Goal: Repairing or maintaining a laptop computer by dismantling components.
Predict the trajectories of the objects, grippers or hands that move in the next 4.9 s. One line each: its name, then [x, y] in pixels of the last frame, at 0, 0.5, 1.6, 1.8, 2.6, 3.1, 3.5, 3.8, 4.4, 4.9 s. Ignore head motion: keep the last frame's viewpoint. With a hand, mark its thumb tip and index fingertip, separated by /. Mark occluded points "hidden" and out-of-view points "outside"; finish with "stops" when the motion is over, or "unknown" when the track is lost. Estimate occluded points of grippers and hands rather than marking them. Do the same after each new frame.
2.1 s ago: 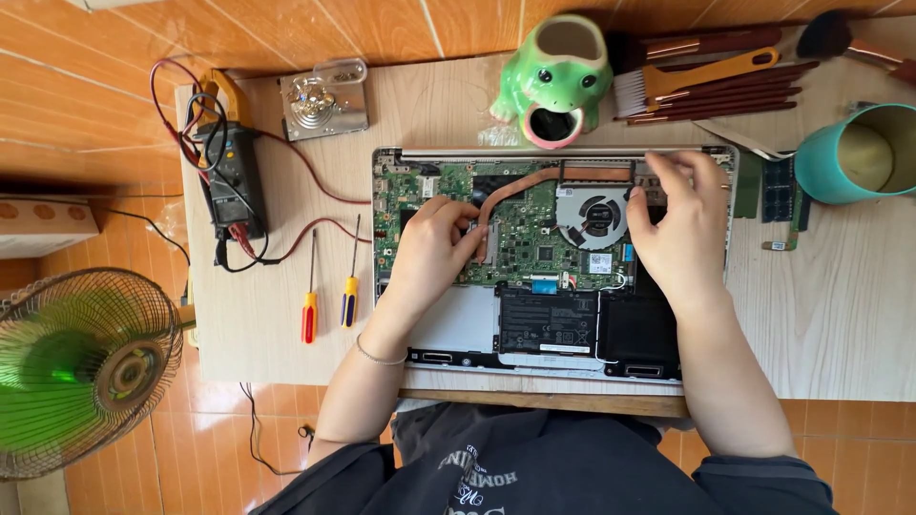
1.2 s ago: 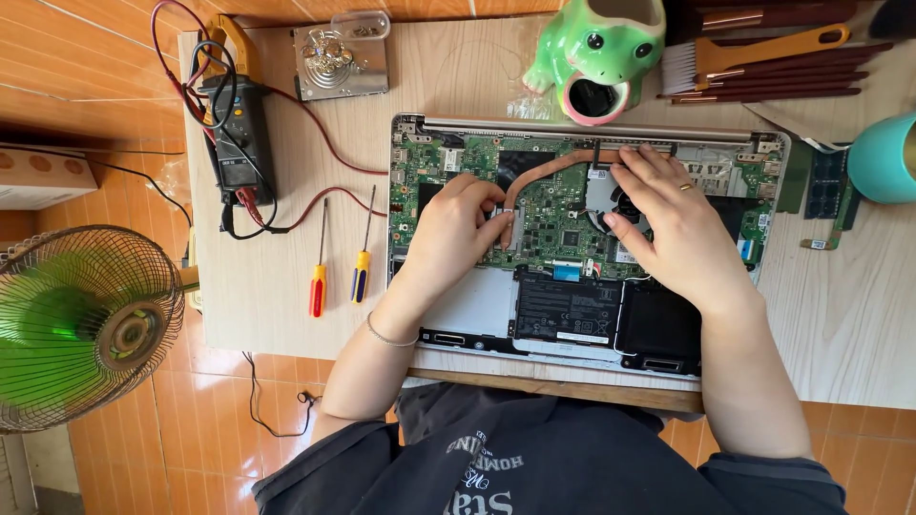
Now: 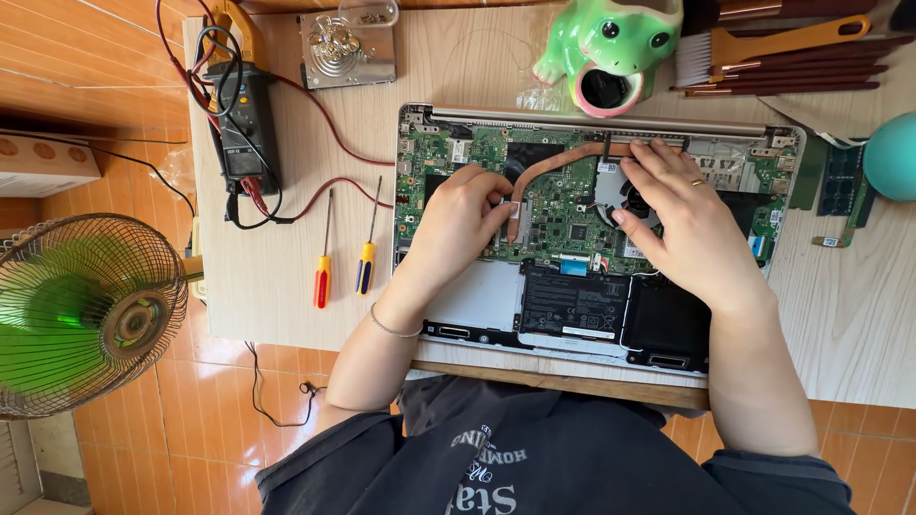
teal round tin: [893, 159] [893, 159] [893, 159] [893, 159] [893, 159] [893, 159] [893, 159] [893, 159] outside [652, 234]
left hand: [510, 208]/[507, 191] [508, 207]/[507, 190] [510, 193]/[505, 168] [509, 185]/[506, 161] [513, 188]/[509, 164] [501, 182]/[497, 160] [347, 242]/[332, 221] [348, 275]/[320, 252] [346, 277]/[316, 252] [346, 276]/[324, 253]
right hand: [616, 214]/[626, 163] [615, 217]/[626, 165] [638, 207]/[643, 163] [789, 173]/[826, 133] [820, 246]/[861, 238] [814, 261]/[835, 249] [816, 269]/[831, 257] [873, 199]/outside [881, 210]/outside [601, 259]/[772, 238]

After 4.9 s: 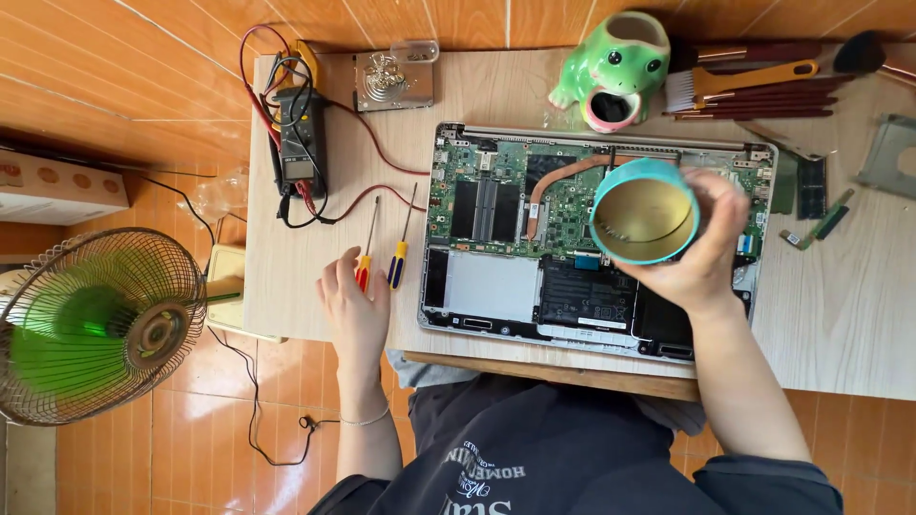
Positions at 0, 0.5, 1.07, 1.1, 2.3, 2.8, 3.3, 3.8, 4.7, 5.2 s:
teal round tin: [646, 212] [639, 222] [631, 227] [631, 228] [619, 227] [619, 230] [618, 232] [614, 233] [613, 224] [609, 224]
red and yellow screwdriver: [364, 260] [426, 281] [584, 259] [584, 256] [588, 255] [588, 255] [592, 247] [600, 252] [595, 251] [566, 262]
left hand: [376, 273]/[357, 250] [414, 309]/[399, 293] [550, 304]/[540, 283] [549, 300]/[540, 281] [549, 291]/[540, 284] [554, 283]/[544, 274] [554, 281]/[544, 272] [559, 284]/[550, 278] [532, 290]/[523, 283] [509, 297]/[498, 290]
right hand: [605, 244]/[737, 191] [599, 254]/[708, 223] [603, 250]/[682, 234] [603, 250]/[682, 234] [594, 250]/[656, 234] [593, 250]/[651, 240] [593, 254]/[654, 241] [600, 255]/[645, 249] [594, 262]/[643, 214] [591, 261]/[654, 196]

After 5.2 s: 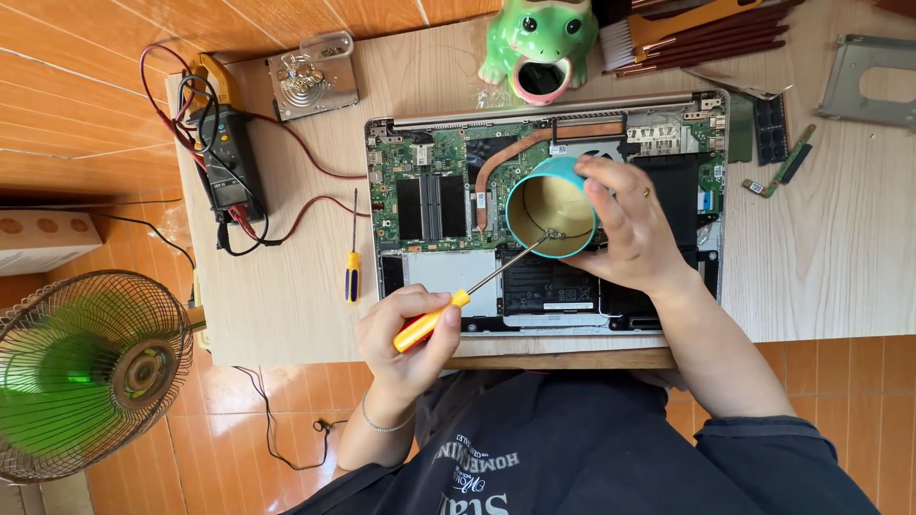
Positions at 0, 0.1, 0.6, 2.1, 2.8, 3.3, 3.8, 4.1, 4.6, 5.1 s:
teal round tin: [554, 209] [573, 190] [832, 223] [810, 224] stops
red and yellow screwdriver: [457, 302] [447, 302] [408, 282] [420, 241] [422, 242] [399, 241] [419, 221] stops
left hand: [454, 305]/[441, 301] [445, 308]/[433, 302] [402, 288]/[393, 283] [425, 245]/[409, 241] [426, 247]/[413, 245] [397, 242]/[383, 236] [423, 224]/[413, 221] [425, 219]/[414, 217] stops
right hand: [547, 245]/[589, 179] [561, 234]/[628, 157] [792, 240]/[860, 219] [483, 201]/[480, 182] [478, 203]/[470, 182] stops

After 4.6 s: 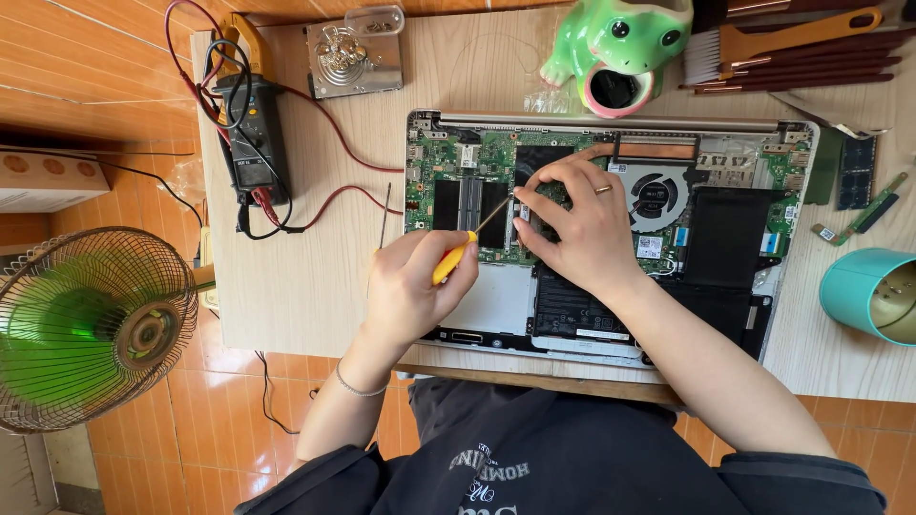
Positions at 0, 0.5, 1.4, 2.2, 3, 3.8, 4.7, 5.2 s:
red and yellow screwdriver: [468, 240] [468, 240] [451, 210] hidden hidden hidden hidden hidden
left hand: [473, 243]/[463, 239] [474, 244]/[464, 239] [463, 206]/[448, 206] [492, 221]/[475, 215] [503, 240]/[500, 229] [503, 238]/[499, 226] [496, 204]/[489, 198] [506, 215]/[508, 191]
right hand: [519, 224]/[519, 198] [520, 222]/[515, 195] [519, 223]/[515, 197] [513, 229]/[522, 179] [529, 228]/[532, 196] [533, 226]/[532, 193] [525, 236]/[532, 196] [525, 235]/[529, 190]

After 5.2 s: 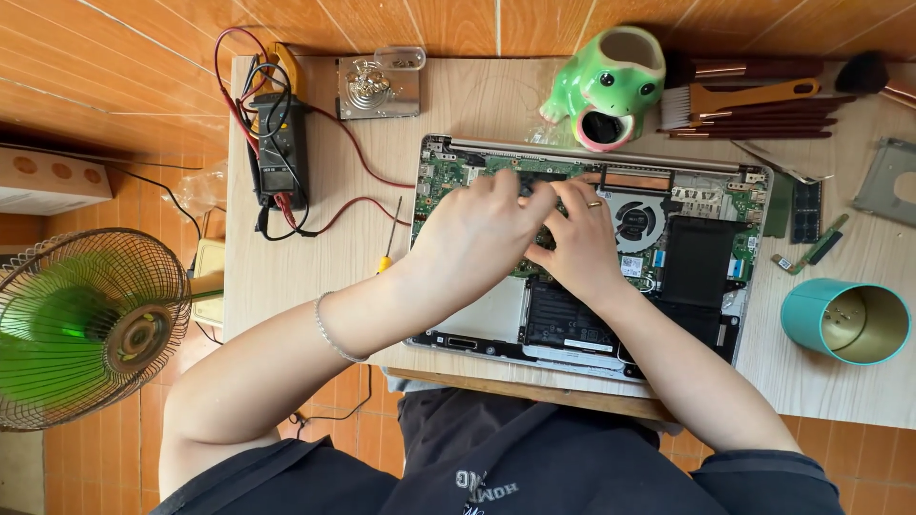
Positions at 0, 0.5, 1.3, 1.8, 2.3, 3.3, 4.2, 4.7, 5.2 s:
red and yellow screwdriver: hidden hidden hidden hidden hidden hidden [468, 215] [353, 287] [356, 281]
left hand: [510, 218]/[514, 196] [517, 233]/[521, 222] [509, 216]/[509, 202] [505, 229]/[509, 207] [511, 229]/[507, 225] [507, 214]/[502, 195] [446, 228]/[459, 216] [359, 293]/[355, 279] [354, 288]/[355, 273]
right hand: [523, 246]/[529, 204] [524, 246]/[535, 209] [522, 242]/[532, 210] [519, 240]/[531, 210] [521, 246]/[532, 207] [517, 239]/[525, 214] [514, 243]/[518, 211] [516, 267]/[526, 226] [775, 338]/outside

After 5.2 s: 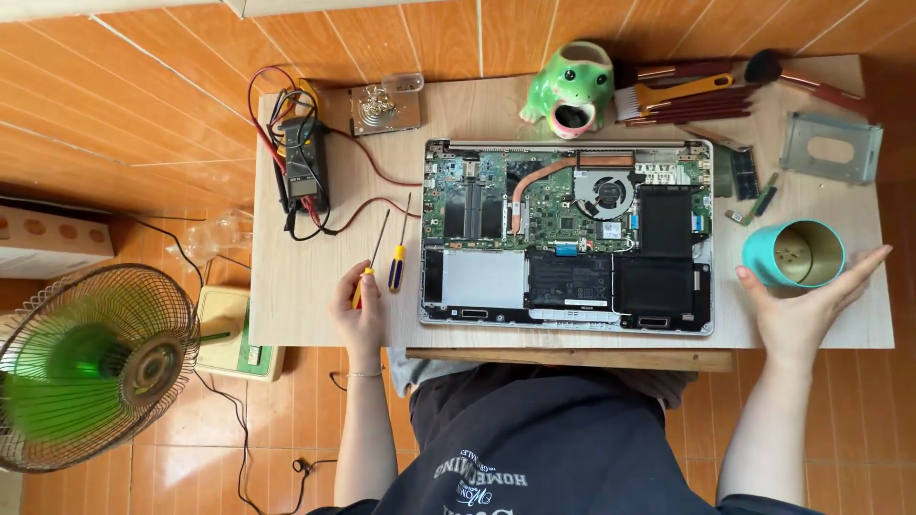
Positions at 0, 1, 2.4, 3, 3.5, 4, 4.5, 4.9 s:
teal round tin: [794, 253] [603, 277] [587, 281] [586, 281] [589, 278] [585, 281] [724, 266] [791, 278]
red and yellow screwdriver: [368, 272] [517, 337] [548, 318] [537, 313] [522, 310] [515, 308] [466, 289] [432, 273]
left hand: [367, 276]/[366, 266] [512, 349]/[501, 331] [550, 331]/[543, 313] [537, 323]/[528, 307] [518, 318]/[511, 305] [508, 312]/[504, 301] [450, 288]/[454, 283] [418, 275]/[419, 270]
right hand: [738, 279]/[876, 256] [576, 303]/[670, 257] [569, 306]/[628, 262] [569, 306]/[622, 262] [569, 305]/[627, 259] [567, 308]/[623, 263] [677, 296]/[799, 271] [749, 302]/[833, 286]

